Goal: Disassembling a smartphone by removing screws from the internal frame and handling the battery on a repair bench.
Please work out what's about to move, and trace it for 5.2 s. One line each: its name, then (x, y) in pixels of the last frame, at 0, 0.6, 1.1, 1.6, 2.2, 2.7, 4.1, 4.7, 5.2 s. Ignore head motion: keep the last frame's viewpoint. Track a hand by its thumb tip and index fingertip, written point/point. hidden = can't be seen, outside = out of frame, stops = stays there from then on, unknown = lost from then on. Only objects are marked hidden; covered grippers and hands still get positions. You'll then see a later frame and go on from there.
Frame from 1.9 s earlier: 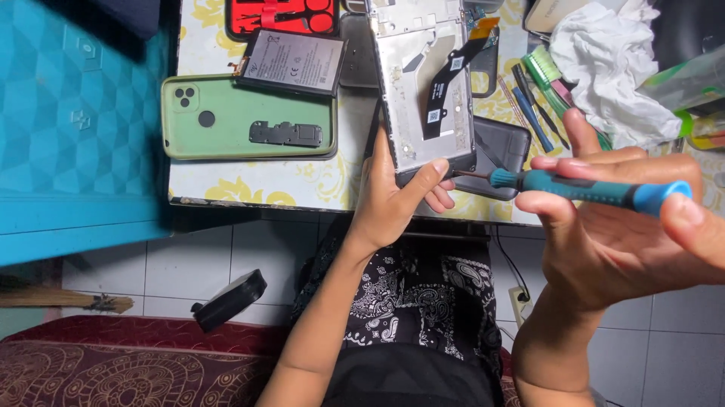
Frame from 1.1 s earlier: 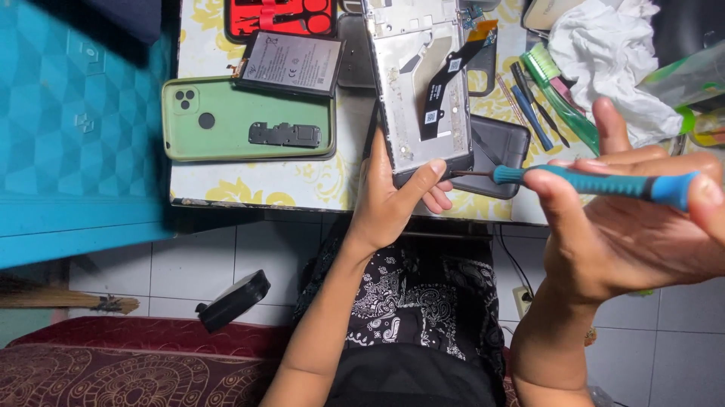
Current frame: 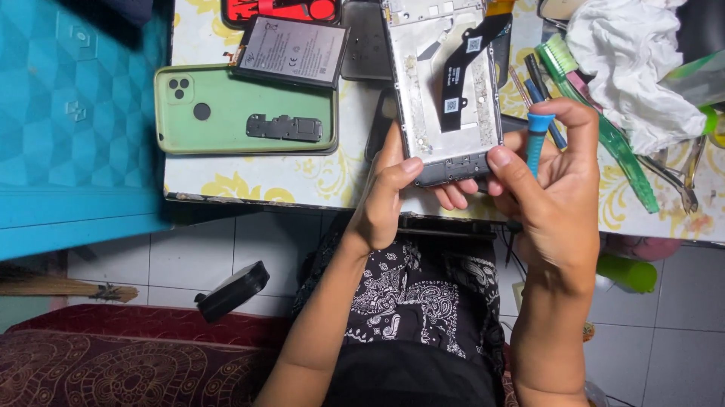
smartphone inner frame with flex cable: (443, 68) (447, 65) (454, 65) (449, 64) (453, 65) (425, 112) (483, 143) (477, 137) (476, 138)
blue precision screwdriver: (532, 164) (540, 160) (542, 159) (538, 158) (549, 165) (529, 204) (571, 149) (554, 153) (559, 144)
left hand: (418, 158)/(445, 127) (433, 170)/(447, 129) (424, 164)/(456, 129) (426, 171)/(452, 133) (431, 171)/(446, 134) (429, 144)/(420, 111) (462, 187)/(466, 147) (459, 173)/(463, 143) (459, 172)/(463, 138)
right hand: (494, 151)/(536, 116) (507, 144)/(549, 114) (516, 141)/(558, 113) (513, 142)/(553, 114) (514, 145)/(567, 120) (493, 183)/(536, 151) (522, 111)/(601, 87) (475, 139)/(574, 91) (509, 108)/(578, 77)

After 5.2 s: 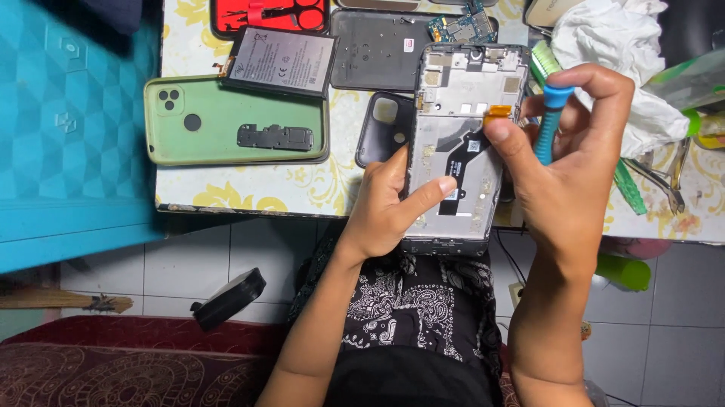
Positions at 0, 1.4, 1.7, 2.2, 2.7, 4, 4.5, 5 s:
smartphone inner frame with flex cable: (463, 147) (298, 131) (303, 131) (313, 119) (313, 126) (309, 122) (315, 105) (322, 98)
blue precision screwdriver: (543, 153) (547, 46) (511, 12) (507, 18) (519, 21) (488, 25) (526, 52) (552, 136)
left hand: (448, 181)/(451, 146) (300, 162)/(286, 138) (305, 157)/(288, 135) (315, 144)/(309, 125) (308, 147)/(301, 123) (310, 146)/(296, 119) (363, 154)/(315, 97) (381, 155)/(329, 102)
right hand: (494, 118)/(559, 89) (576, 20)/(597, 23) outside outside/(556, 5) outside/(566, 12) outside/(577, 8) (583, 24)/(572, 33) (631, 117)/(628, 109)

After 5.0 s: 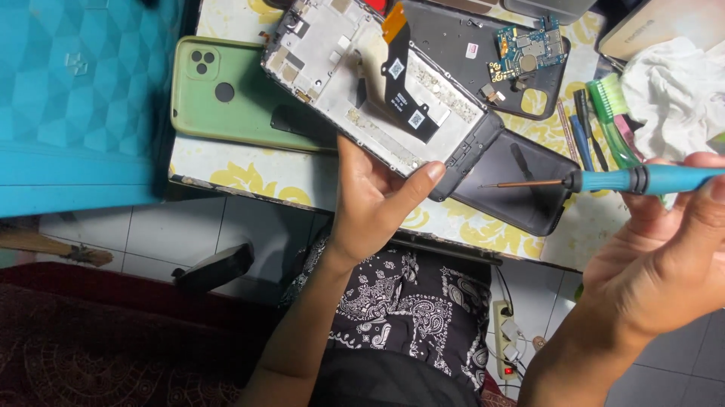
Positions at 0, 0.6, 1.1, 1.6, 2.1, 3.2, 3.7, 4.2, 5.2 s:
blue precision screwdriver: (617, 180) (624, 184) (623, 194) (591, 191) (584, 188) (580, 189) (578, 189) (577, 189) (575, 195)
left hand: (436, 169)/(388, 101) (432, 176)/(396, 110) (438, 174)/(387, 94) (439, 167)/(383, 102) (438, 162)/(378, 95) (438, 162)/(393, 114) (438, 162)/(392, 119) (438, 162)/(392, 117) (438, 164)/(389, 105)
right hand: (721, 180)/(711, 169) (724, 187)/outside (724, 200)/outside (674, 190)/(650, 189) (662, 187)/(652, 187) (668, 195)/(656, 193) (659, 196)/(652, 192) (656, 193)/(652, 192) (655, 212)/(649, 188)

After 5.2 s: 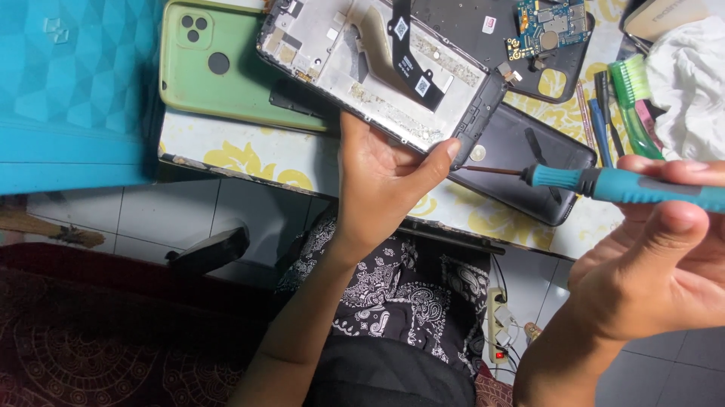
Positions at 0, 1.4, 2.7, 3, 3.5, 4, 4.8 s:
smartphone inner frame with flex cable: (382, 68) (460, 81) (475, 75) (475, 67) (477, 73) (466, 74) (463, 68)
blue precision screwdriver: (600, 184) (612, 280) (633, 250) (620, 270) (675, 311) (653, 309) (639, 257)
left hand: (453, 147)/(402, 81) (488, 172)/(448, 62) (496, 172)/(467, 80) (494, 171)/(467, 79) (496, 174)/(468, 82) (493, 168)/(434, 67) (490, 165)/(450, 73)
right hand: (693, 204)/(682, 179) (581, 257)/outside (643, 273)/outside (567, 269)/(723, 291) (659, 327)/outside (604, 300)/outside (624, 254)/outside

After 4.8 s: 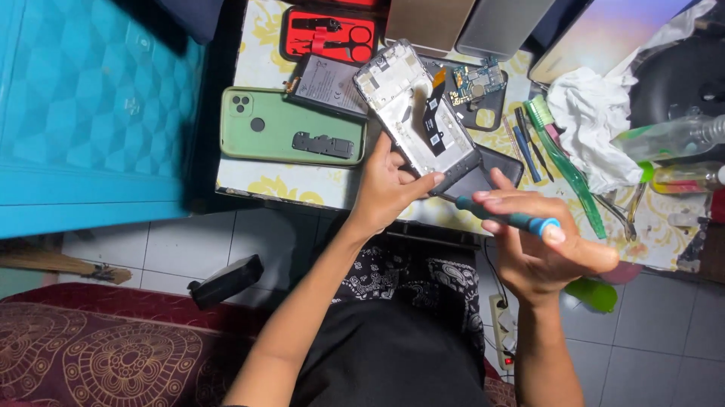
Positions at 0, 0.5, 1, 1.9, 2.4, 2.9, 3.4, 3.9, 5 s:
right hand: (497, 215)/(556, 238) (472, 209)/(540, 224) (479, 229)/(552, 238) (482, 225)/(549, 228) (505, 231)/(541, 246) (502, 234)/(538, 253) (507, 216)/(551, 227) (502, 222)/(544, 234) (494, 217)/(532, 228)

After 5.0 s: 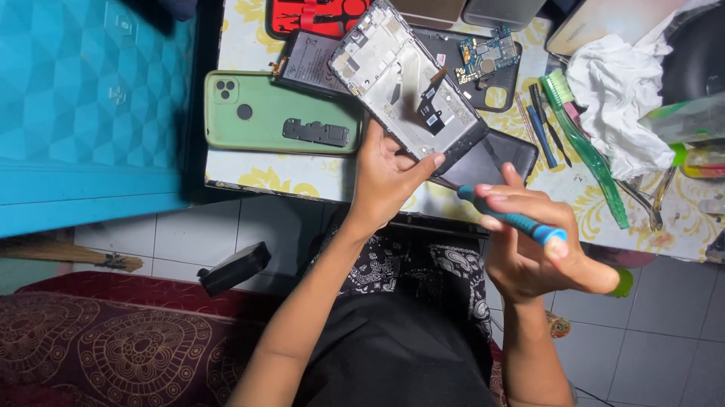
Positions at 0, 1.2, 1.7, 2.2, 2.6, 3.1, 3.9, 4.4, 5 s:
blue precision screwdriver: (503, 211) (527, 201) (541, 211) (534, 196) (538, 198) (532, 198) (531, 198) (529, 197) (544, 203)
left hand: (440, 154)/(408, 101) (438, 156)/(402, 98) (438, 156)/(401, 95) (440, 156)/(397, 91) stops
right hand: (502, 214)/(546, 228) (535, 207)/(605, 230) (553, 210)/(627, 245) (545, 200)/(610, 224) (551, 200)/(618, 228) (543, 204)/(606, 226) (543, 198)/(604, 224) (540, 198)/(604, 221) (558, 205)/(629, 236)

